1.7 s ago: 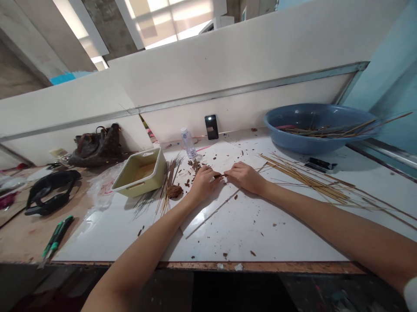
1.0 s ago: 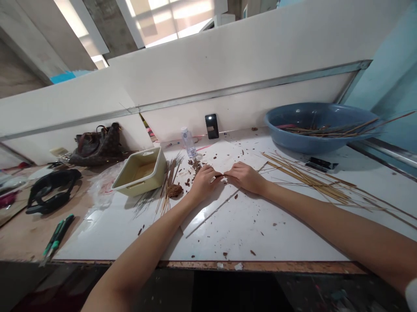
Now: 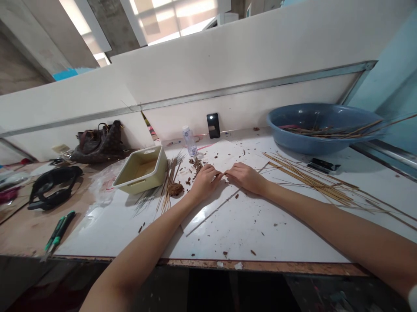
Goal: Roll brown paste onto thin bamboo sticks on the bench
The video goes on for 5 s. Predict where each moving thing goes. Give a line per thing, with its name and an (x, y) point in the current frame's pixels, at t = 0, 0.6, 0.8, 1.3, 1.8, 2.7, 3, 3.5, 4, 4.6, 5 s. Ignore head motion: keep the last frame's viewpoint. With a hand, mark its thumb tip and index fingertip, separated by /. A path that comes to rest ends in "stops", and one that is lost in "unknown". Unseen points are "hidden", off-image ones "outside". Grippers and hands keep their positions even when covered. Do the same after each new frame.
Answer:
left hand: (224, 174)/(223, 178) (223, 174)/(221, 181) (223, 175)/(221, 181) (223, 174)/(220, 182) (223, 174)/(223, 176) (215, 168)/(217, 166) (213, 168)/(217, 169) (221, 175)/(221, 176) (224, 177)/(224, 178) stops
right hand: (227, 177)/(224, 177) (227, 178)/(222, 176) (228, 178)/(224, 178) (227, 178)/(221, 176) (227, 177)/(222, 176) (231, 168)/(227, 164) (230, 169)/(227, 168) (228, 173)/(225, 172) (226, 177)/(225, 179) (226, 178)/(224, 178) (226, 180)/(226, 181)

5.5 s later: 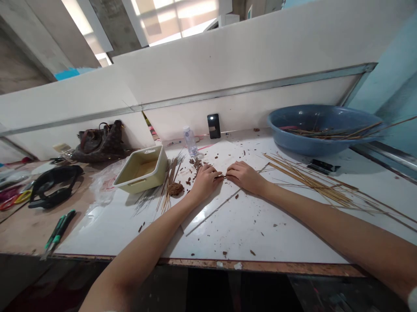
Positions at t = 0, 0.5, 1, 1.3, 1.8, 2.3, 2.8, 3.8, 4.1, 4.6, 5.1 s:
thin bamboo stick coated in brown paste: (224, 176) (225, 175) (224, 176) (225, 176) (227, 175) (228, 175) (229, 175) (232, 175) stops
right hand: (226, 177)/(225, 178) (226, 177)/(225, 178) (225, 177)/(225, 181) (226, 176)/(225, 177) (228, 176)/(227, 179) (230, 175)/(229, 177) (232, 174)/(232, 177) (237, 170)/(235, 170) (238, 173)/(238, 175) (242, 170)/(242, 173) (241, 170)/(240, 172)

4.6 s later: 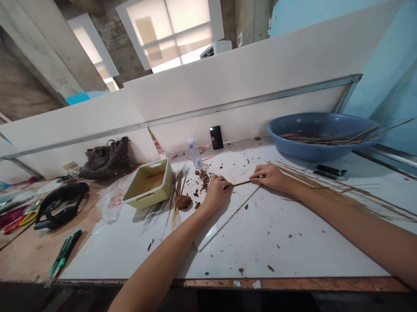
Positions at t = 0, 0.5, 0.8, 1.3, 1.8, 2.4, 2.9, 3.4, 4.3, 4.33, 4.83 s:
thin bamboo stick coated in brown paste: (241, 183) (241, 183) (240, 183) (239, 183) (239, 183) (240, 182) (240, 184) (237, 185) (235, 187) stops
left hand: (231, 186)/(234, 188) (231, 185)/(235, 187) (230, 185)/(234, 186) (230, 185)/(234, 186) (230, 185)/(234, 187) (231, 186)/(235, 187) (231, 185)/(233, 186) (226, 188)/(227, 189) (235, 199)/(232, 188) (234, 199)/(231, 188) (231, 196)/(230, 195)
right hand: (250, 178)/(250, 181) (248, 179)/(248, 181) (247, 180)/(248, 184) (245, 181)/(245, 185) (245, 179)/(245, 183) (248, 179)/(248, 183) (247, 181)/(247, 185) (248, 181)/(247, 185) (237, 199)/(234, 185) (237, 200)/(234, 185) (239, 197)/(237, 188)

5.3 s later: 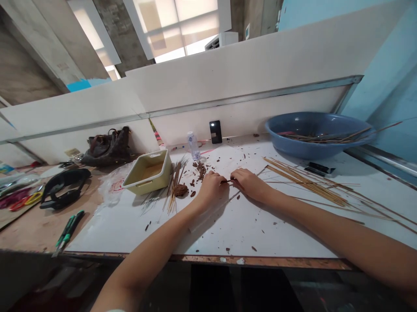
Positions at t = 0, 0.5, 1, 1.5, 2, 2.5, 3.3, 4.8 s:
right hand: (231, 181)/(230, 183) (230, 184)/(230, 187) (236, 184)/(229, 185) (234, 186)/(227, 184) (231, 186)/(228, 180) (230, 190)/(227, 179) stops

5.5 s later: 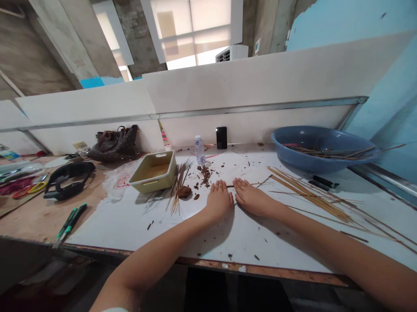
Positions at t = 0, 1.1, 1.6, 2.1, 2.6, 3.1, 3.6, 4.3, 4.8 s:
left hand: (231, 195)/(224, 184) (229, 194)/(224, 185) (231, 191)/(232, 192) (232, 190)/(236, 190) (233, 190)/(236, 193) (234, 191)/(239, 190) (234, 190)/(235, 195) (233, 190)/(234, 195) (233, 189)/(234, 189)
right hand: (236, 197)/(233, 185) (237, 187)/(234, 188) (236, 188)/(234, 190) (236, 191)/(233, 190) (237, 192)/(233, 193) (237, 192)/(233, 191) (237, 193)/(234, 193) (241, 193)/(231, 190) (240, 192)/(232, 190)

